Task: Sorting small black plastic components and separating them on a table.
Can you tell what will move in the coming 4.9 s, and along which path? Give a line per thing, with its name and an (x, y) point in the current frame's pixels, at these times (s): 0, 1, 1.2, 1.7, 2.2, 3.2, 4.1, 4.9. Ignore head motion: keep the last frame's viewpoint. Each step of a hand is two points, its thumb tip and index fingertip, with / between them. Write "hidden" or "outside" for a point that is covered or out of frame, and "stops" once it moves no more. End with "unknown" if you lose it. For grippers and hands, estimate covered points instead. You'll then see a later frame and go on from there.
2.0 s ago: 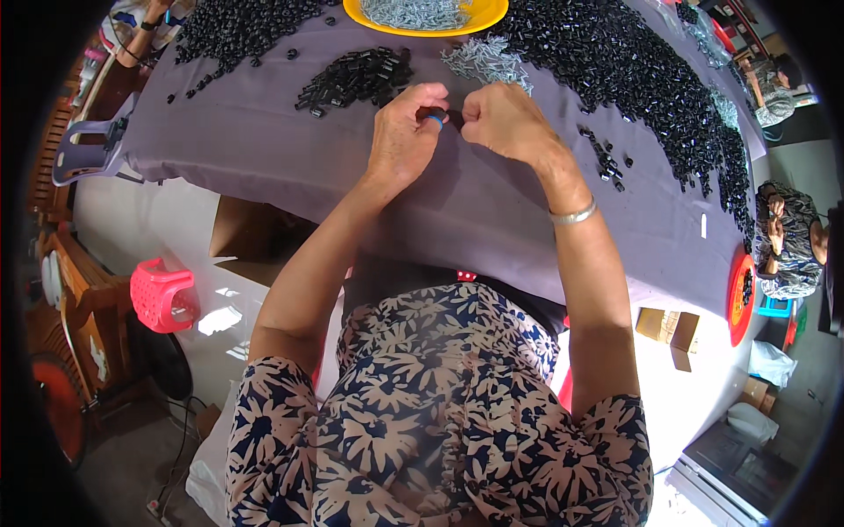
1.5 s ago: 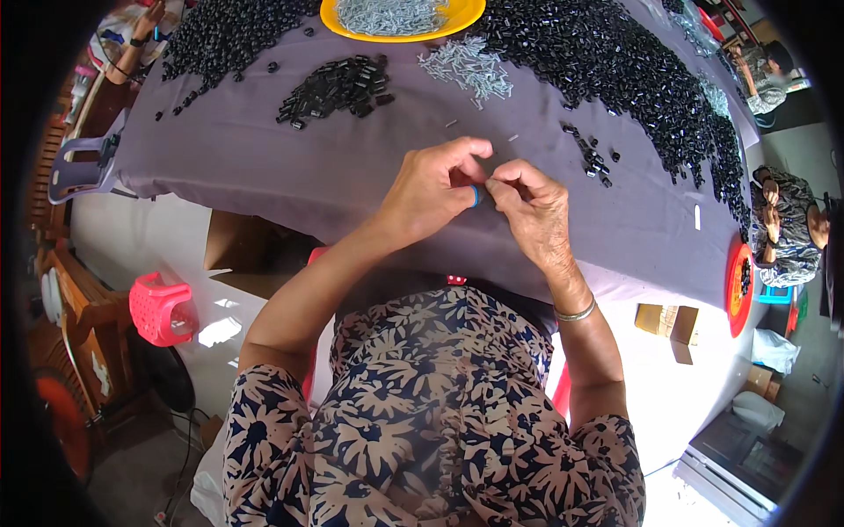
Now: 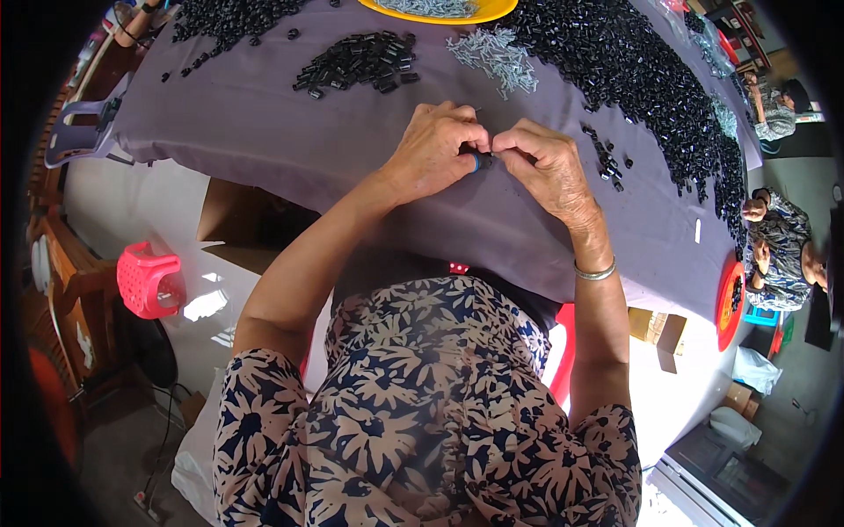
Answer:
right hand: (505, 151)/(500, 144) (500, 147)/(492, 143) (500, 151)/(491, 145) (497, 152)/(491, 144) (489, 148)/(488, 143) (605, 176)/(606, 167) (508, 142)/(500, 135) (508, 154)/(493, 146)

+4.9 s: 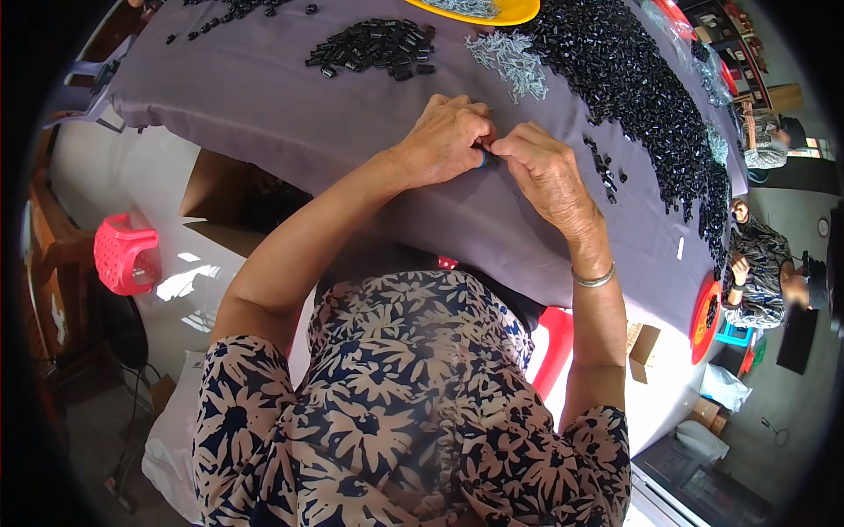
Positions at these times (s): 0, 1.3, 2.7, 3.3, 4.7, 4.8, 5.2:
left hand: (474, 154)/(484, 146) (476, 148)/(487, 147) (450, 134)/(473, 111) (461, 174)/(488, 133) (473, 143)/(490, 139) (477, 140)/(493, 137) (483, 141)/(496, 140)
right hand: (511, 156)/(499, 147) (481, 162)/(488, 145) (593, 141)/(591, 136) (493, 167)/(493, 167) (529, 136)/(528, 134) (532, 133)/(530, 132) (517, 134)/(514, 133)

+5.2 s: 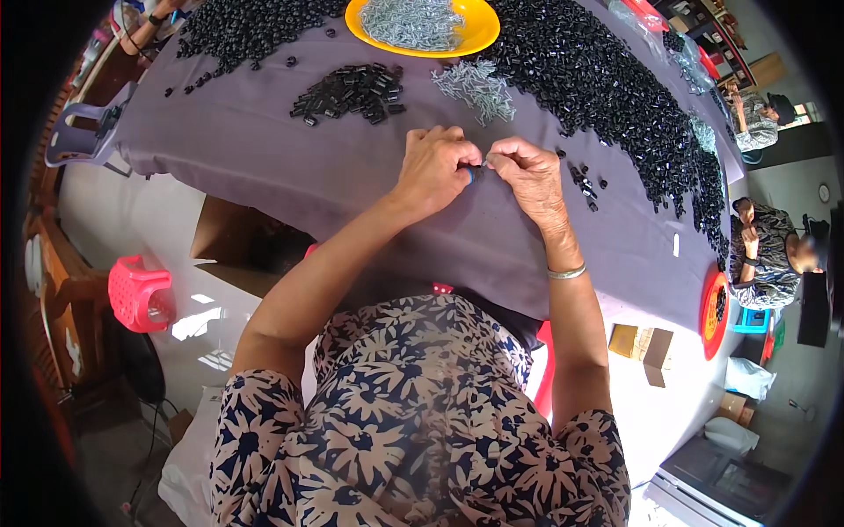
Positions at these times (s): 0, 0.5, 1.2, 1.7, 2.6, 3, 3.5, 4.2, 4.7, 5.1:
right hand: (491, 158)/(488, 156) (485, 161)/(484, 156) (495, 159)/(492, 155) (483, 169)/(482, 163) (568, 146)/(566, 140) (564, 156)/(564, 150) (521, 161)/(522, 155) (494, 160)/(492, 152) (491, 165)/(488, 157) (488, 164)/(484, 157)

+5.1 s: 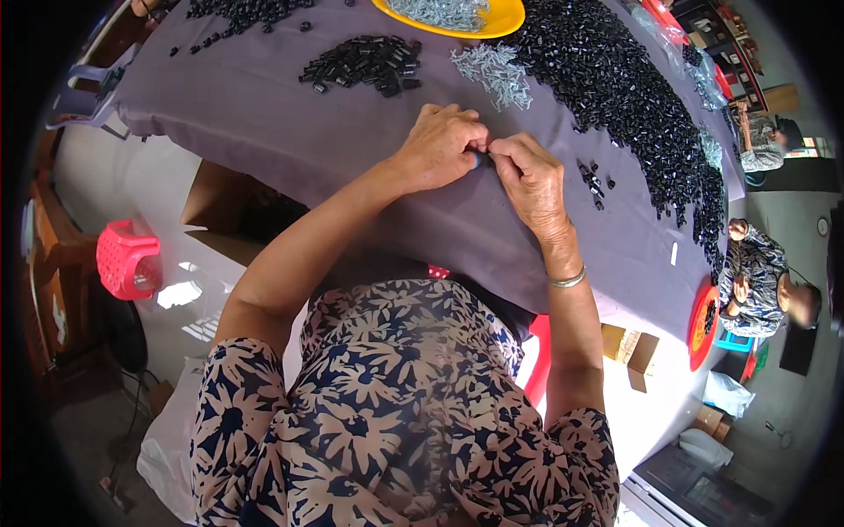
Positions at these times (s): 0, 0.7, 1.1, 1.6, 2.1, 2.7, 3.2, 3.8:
bunch of assembled black plastic parts: (363, 63) (363, 63) (363, 63) (363, 63) (363, 63) (370, 60) (356, 62) (244, 131)
small black plastic component: (483, 157) (494, 151) (504, 155) hidden hidden hidden hidden hidden
left hand: (465, 153)/(477, 148) (480, 146)/(487, 143) (483, 148)/(494, 139) (445, 155)/(466, 141) (396, 105)/(415, 84) (383, 81)/(387, 33) (345, 68)/(354, 33) (243, 123)/(247, 84)
right hand: (498, 152)/(495, 145) (493, 158)/(508, 121) (499, 167)/(514, 130) (510, 192)/(517, 177) (555, 228)/(561, 228) (466, 129)/(471, 88) (359, 76)/(379, 30) (236, 152)/(232, 103)

